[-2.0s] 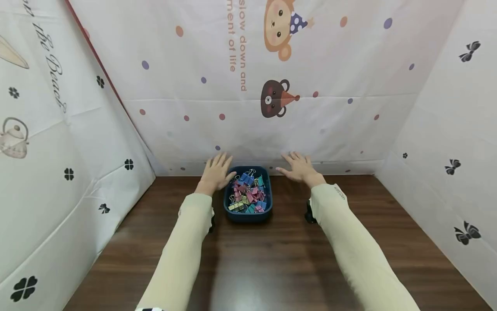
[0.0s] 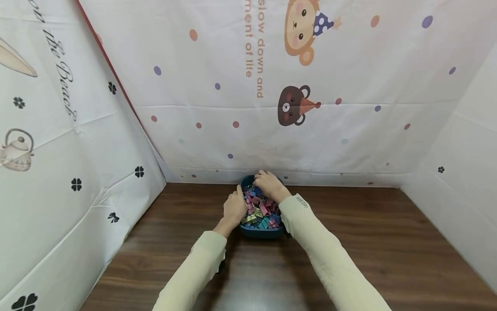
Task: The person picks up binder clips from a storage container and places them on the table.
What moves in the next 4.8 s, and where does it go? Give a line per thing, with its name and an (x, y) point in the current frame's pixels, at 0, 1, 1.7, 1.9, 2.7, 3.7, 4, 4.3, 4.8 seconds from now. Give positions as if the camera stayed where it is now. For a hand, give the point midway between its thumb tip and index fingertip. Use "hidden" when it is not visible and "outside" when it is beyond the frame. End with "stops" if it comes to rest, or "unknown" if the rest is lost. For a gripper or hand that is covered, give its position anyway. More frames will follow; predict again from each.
blue binder clip: hidden (284, 177) (308, 196) hidden hidden (301, 190) stops
right hand: (259, 191) (284, 179) (311, 194) (312, 196) (298, 194) (301, 180) (290, 174) (274, 178) (259, 185)

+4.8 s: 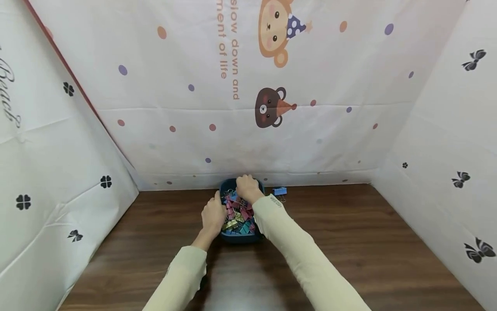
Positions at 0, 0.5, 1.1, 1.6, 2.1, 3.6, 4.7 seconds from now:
right hand: (238, 189) (238, 194) (235, 190) (241, 181) (272, 170) (297, 196) (290, 190)

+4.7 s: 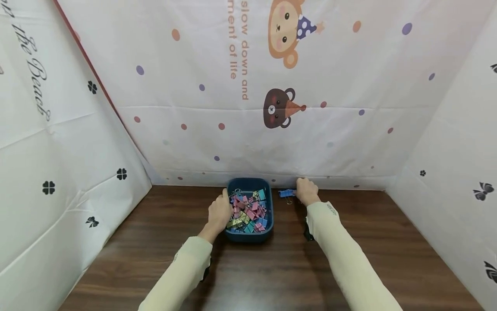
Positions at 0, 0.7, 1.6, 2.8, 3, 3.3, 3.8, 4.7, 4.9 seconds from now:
pink binder clip: hidden hidden hidden hidden hidden (239, 198) (245, 182) (301, 180) (304, 183)
right hand: (298, 192) (272, 182) (239, 206) (238, 208) (238, 207) (236, 205) (244, 185) (302, 183) (307, 186)

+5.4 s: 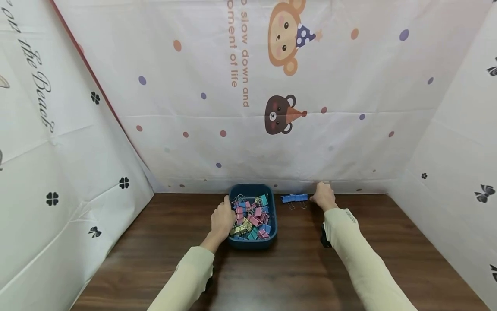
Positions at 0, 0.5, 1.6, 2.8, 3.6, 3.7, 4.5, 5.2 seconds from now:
right hand: (317, 197) (314, 201) (314, 198) (273, 199) (252, 221) (251, 218) (249, 216) (257, 220)

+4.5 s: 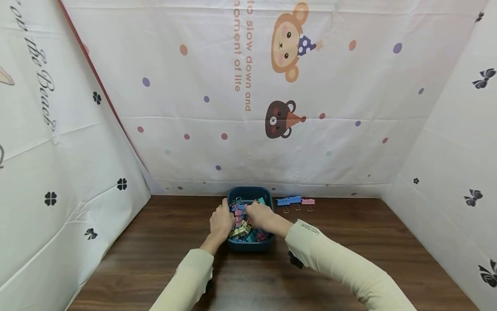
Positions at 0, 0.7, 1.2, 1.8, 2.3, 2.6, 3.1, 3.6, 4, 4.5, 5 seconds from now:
pink binder clip: hidden hidden (247, 207) (255, 195) (297, 189) (313, 195) (314, 198) (314, 200) (315, 202) (317, 203) (319, 204)
right hand: (249, 218) (256, 222) (250, 216) (255, 200) (299, 193) (318, 199) (327, 207) (322, 204) (320, 202) (298, 197) (264, 205)

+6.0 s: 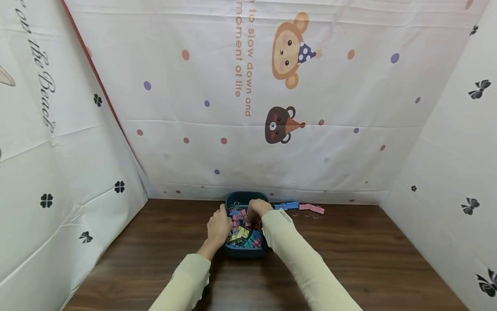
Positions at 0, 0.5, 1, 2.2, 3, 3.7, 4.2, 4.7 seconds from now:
pink binder clip: hidden hidden (250, 216) (247, 203) hidden hidden hidden hidden
right hand: (251, 223) (250, 217) (250, 216) (248, 203) (293, 197) (332, 208) (334, 216) (332, 212)

